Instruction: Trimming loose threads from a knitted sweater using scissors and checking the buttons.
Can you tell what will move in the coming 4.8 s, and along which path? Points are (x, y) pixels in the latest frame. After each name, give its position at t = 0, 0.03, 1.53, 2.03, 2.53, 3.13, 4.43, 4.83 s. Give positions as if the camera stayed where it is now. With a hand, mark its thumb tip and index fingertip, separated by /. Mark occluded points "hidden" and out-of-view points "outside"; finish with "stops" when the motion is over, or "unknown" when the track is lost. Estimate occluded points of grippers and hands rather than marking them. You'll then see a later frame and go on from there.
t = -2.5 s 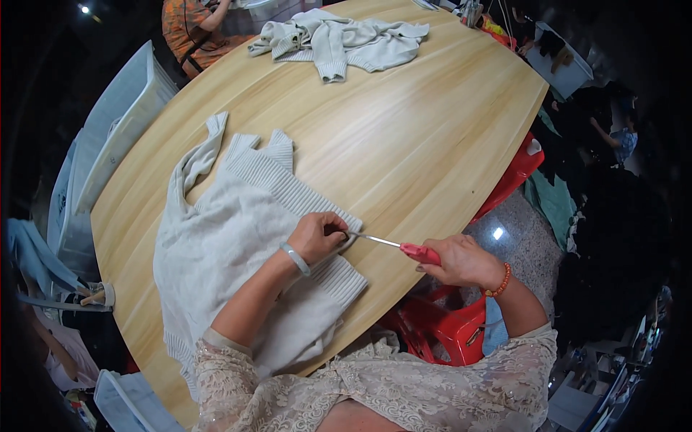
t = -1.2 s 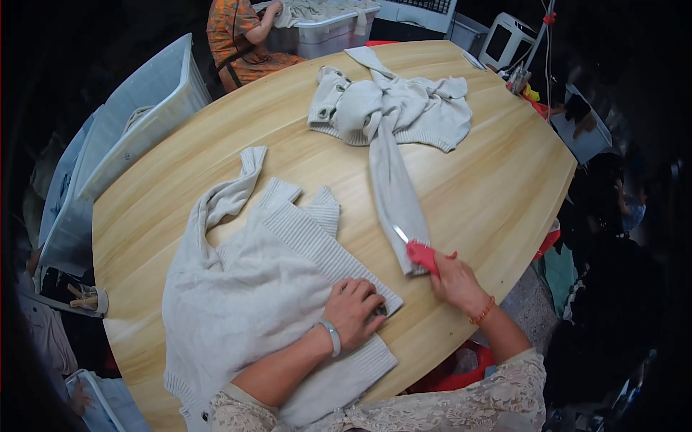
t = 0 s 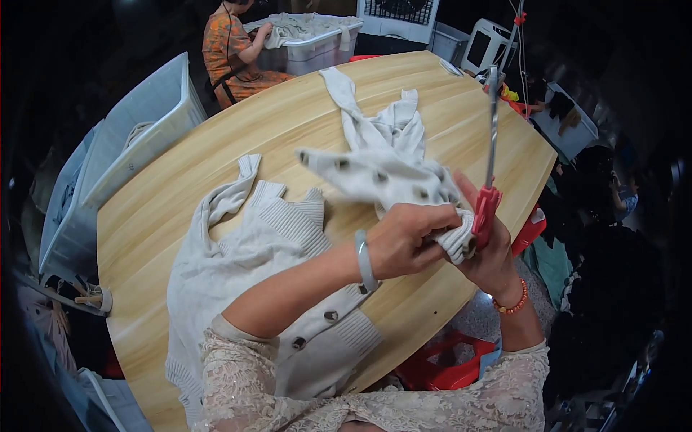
red-handled tool with long metal tip: (487, 201) (483, 208) (631, 94) (135, 198) (333, 364) (252, 372) (376, 235) (411, 268)
light grey buttoned knit cardigan: (391, 167) (391, 175) (503, 215) (251, 346) (245, 357) (223, 415) (256, 347) (255, 339)
left hand: (428, 227)/(444, 210) (436, 248)/(456, 229) (562, 4)/(605, 35) outside/(125, 414) (185, 400)/(175, 388) outside (176, 365)/(167, 351) (353, 332)/(354, 303)
right hand: (443, 248)/(459, 193) (442, 251)/(456, 197) (602, 94)/(598, 95) (152, 241)/(169, 213) (346, 376)/(343, 366) (279, 393)/(273, 382) (395, 248)/(404, 249) (426, 275)/(423, 254)

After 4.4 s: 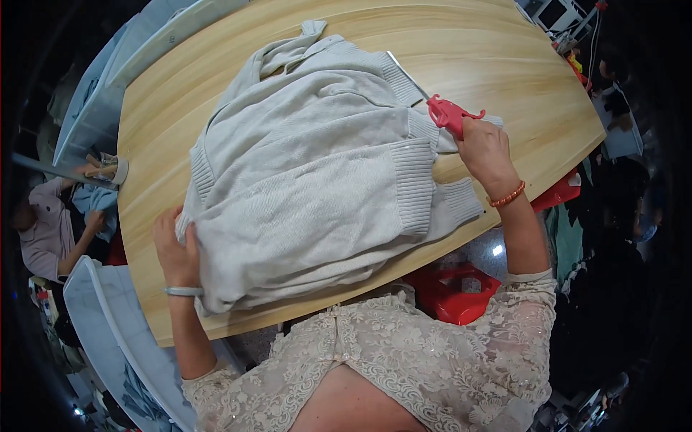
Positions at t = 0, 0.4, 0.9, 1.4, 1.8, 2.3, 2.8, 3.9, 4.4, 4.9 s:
red-handled tool with long metal tip: (443, 112) (479, 148) (472, 199) (471, 190) (455, 186) (366, 201) (444, 189) (327, 226) (328, 150) (405, 80)
light grey buttoned knit cardigan: (308, 178) (309, 162) (311, 162) (316, 159) (302, 163) (301, 163) (297, 167) (286, 183) (293, 171) (296, 158)
left hand: (186, 226)/(179, 208) (402, 204)/(412, 171) (405, 206)/(413, 175) (405, 206)/(414, 175) (406, 206)/(414, 176) (405, 214)/(417, 182) (407, 208)/(414, 177) (229, 243)/(222, 221) (192, 164)/(196, 162) (205, 138)/(199, 127)
right hand: (460, 130)/(467, 135) (490, 162)/(494, 135) (484, 216)/(492, 207) (481, 209)/(490, 200) (466, 207)/(476, 195) (395, 217)/(397, 197) (454, 210)/(463, 196) (349, 238)/(355, 221) (341, 168)/(355, 158) (403, 98)/(422, 115)

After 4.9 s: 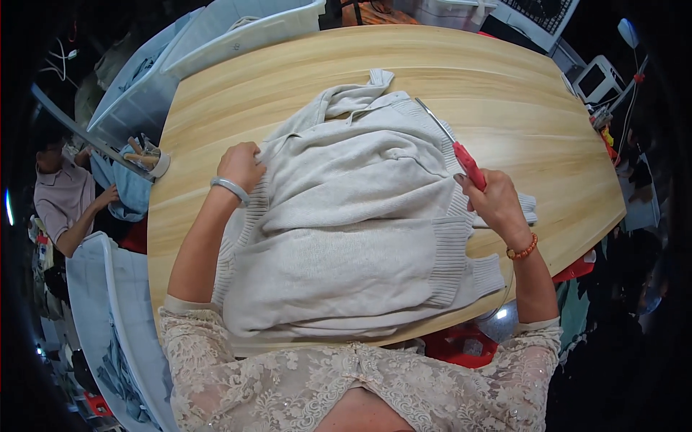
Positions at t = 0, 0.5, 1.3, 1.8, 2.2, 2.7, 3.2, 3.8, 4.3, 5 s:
red-handled tool with long metal tip: (465, 160) (449, 147) (540, 118) (468, 243) (353, 310) (419, 303) (430, 306) (455, 303) (453, 306) (481, 312)
light grey buttoned knit cardigan: (351, 211) (346, 244) (347, 234) (337, 244) (344, 236) (338, 237) (353, 232) (364, 225) (369, 219) (377, 201)
left hand: (262, 165)/(257, 151) (319, 348)/(328, 341) (201, 244)/(205, 237) (262, 292)/(259, 280) (262, 293)/(261, 283) (318, 284)/(316, 263) (342, 282)/(344, 262) (383, 266)/(392, 245) (394, 271)/(395, 262) (438, 258)/(440, 249)
right hand: (460, 177)/(473, 194) (437, 177)/(456, 181) (522, 148)/(523, 140) (470, 255)/(477, 235) (373, 319)/(371, 303) (432, 315)/(425, 299) (436, 318)/(436, 302) (459, 314)/(461, 298) (459, 324)/(466, 308) (481, 327)/(490, 314)

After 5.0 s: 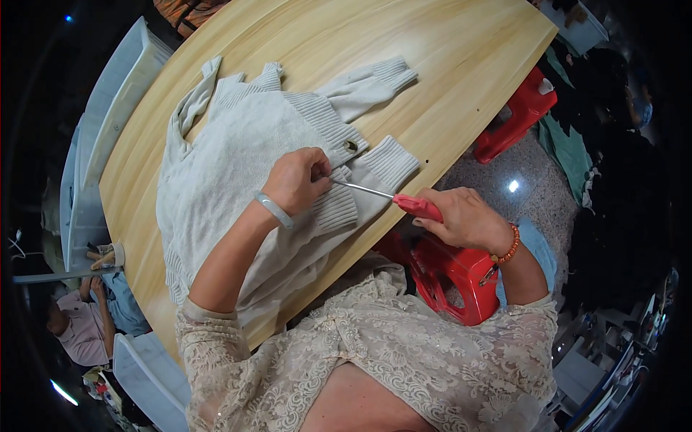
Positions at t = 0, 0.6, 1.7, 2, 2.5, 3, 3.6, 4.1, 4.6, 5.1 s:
red-handled tool with long metal tip: (411, 204) (429, 193) (494, 183) (441, 230) (432, 229) hidden hidden hidden (458, 208) (395, 190)
left hand: (326, 178)/(322, 169) (348, 156)/(348, 147) (277, 211)/(283, 199) (275, 230)/(281, 216) (291, 242)/(296, 226) (304, 256)/(303, 237) (314, 266)/(311, 241) (316, 263)/(314, 241) (385, 250)/(380, 203) (419, 208)/(409, 179)
right hand: (421, 220)/(425, 201) (438, 210)/(445, 192) (480, 176)/(475, 180) (431, 222)/(424, 224) (405, 228)/(406, 225) (354, 134)/(355, 129) (336, 137)/(334, 133) (379, 177)/(373, 172) (447, 218)/(443, 211) (423, 236)/(432, 184)

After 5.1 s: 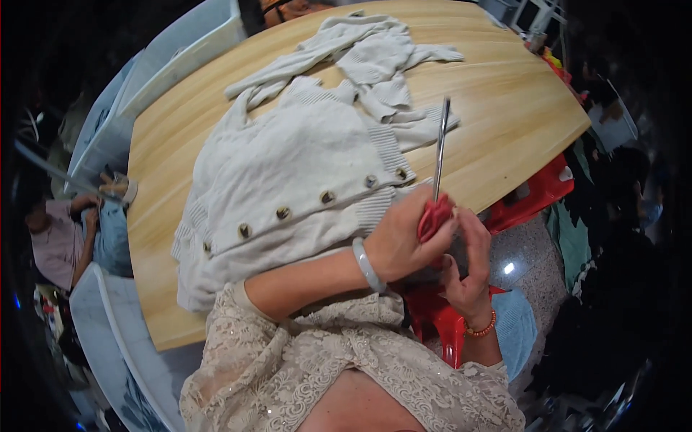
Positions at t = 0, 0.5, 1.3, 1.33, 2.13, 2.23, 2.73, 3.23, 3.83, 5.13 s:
red-handled tool with long metal tip: (435, 212) (467, 122) (415, 97) (421, 106) (451, 75) (444, 49) (306, 144) (321, 122) (334, 153) (449, 146)
light grey buttoned knit cardigan: (368, 56) (368, 56) (382, 66) (388, 66) (407, 93) (400, 88) (302, 162) (291, 180) (280, 200) (306, 184)
left hand: (451, 228)/(450, 204) (362, 192)/(351, 156) (323, 193)/(317, 165) (322, 192)/(316, 164) (327, 193)/(323, 167) unknown
right hand: (443, 258)/(463, 215) (455, 138)/(458, 155) (417, 117)/(424, 107) (424, 131)/(429, 119) (446, 90)/(451, 93) (436, 66)/(442, 71) (333, 174)/(316, 160) (334, 148)/(336, 141) (354, 179)/(355, 165) (460, 161)/(465, 153)

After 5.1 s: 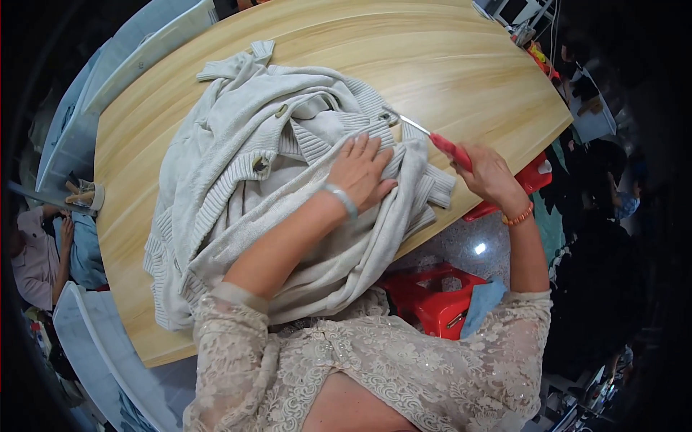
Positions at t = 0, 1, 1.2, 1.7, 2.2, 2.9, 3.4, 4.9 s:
red-handled tool with long metal tip: (446, 147) (425, 174) (384, 202) (398, 179) (385, 199) (255, 295) (288, 235) (327, 105)
light grey buttoned knit cardigan: (292, 184) (291, 188) (282, 191) (284, 190) (274, 204) (265, 208) (275, 198) (267, 209)
left hand: (390, 180)/(388, 150) (393, 193)/(393, 161) (395, 189)/(392, 160) (397, 199)/(393, 167) (285, 251)/(287, 214) (194, 282)/(187, 260) (188, 269)/(180, 252) (170, 294)/(165, 276)
right hand: (456, 163)/(461, 155) (438, 192)/(443, 177) (406, 216)/(405, 197) (420, 196)/(419, 182) (403, 208)/(391, 193) (287, 286)/(280, 275) (315, 246)/(320, 233) (343, 127)/(348, 116)

